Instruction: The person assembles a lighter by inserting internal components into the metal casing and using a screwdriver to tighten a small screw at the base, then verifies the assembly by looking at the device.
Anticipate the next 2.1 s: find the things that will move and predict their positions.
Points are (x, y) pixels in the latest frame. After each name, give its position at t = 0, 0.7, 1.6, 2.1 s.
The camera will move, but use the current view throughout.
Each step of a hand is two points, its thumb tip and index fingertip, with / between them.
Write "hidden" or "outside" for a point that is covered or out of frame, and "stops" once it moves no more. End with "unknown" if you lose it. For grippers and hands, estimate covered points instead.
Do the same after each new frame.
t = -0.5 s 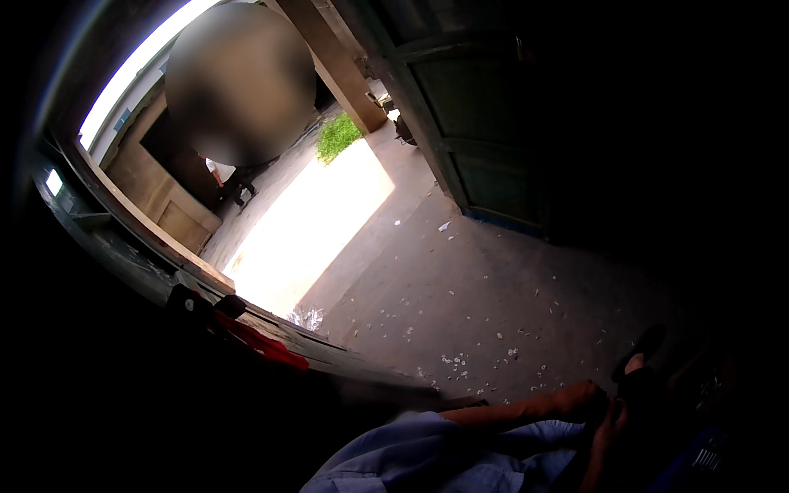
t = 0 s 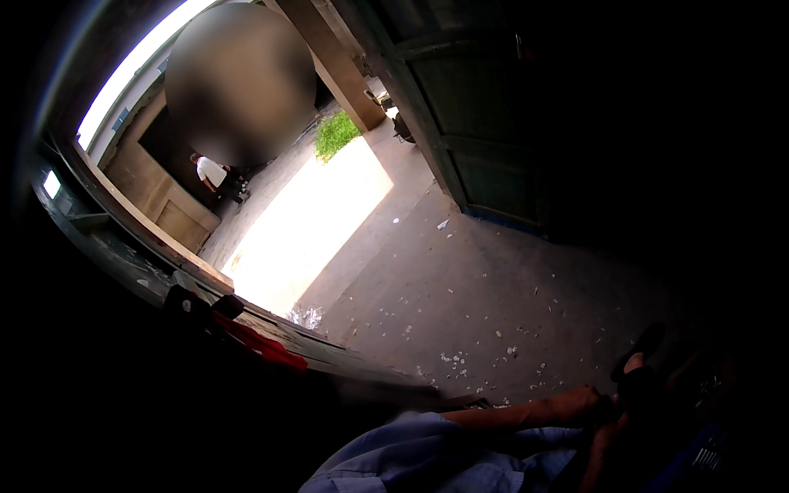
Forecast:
left hand: (591, 418)/(596, 413) (590, 409)/(592, 408) (597, 407)/(604, 409) (598, 403)/(600, 398)

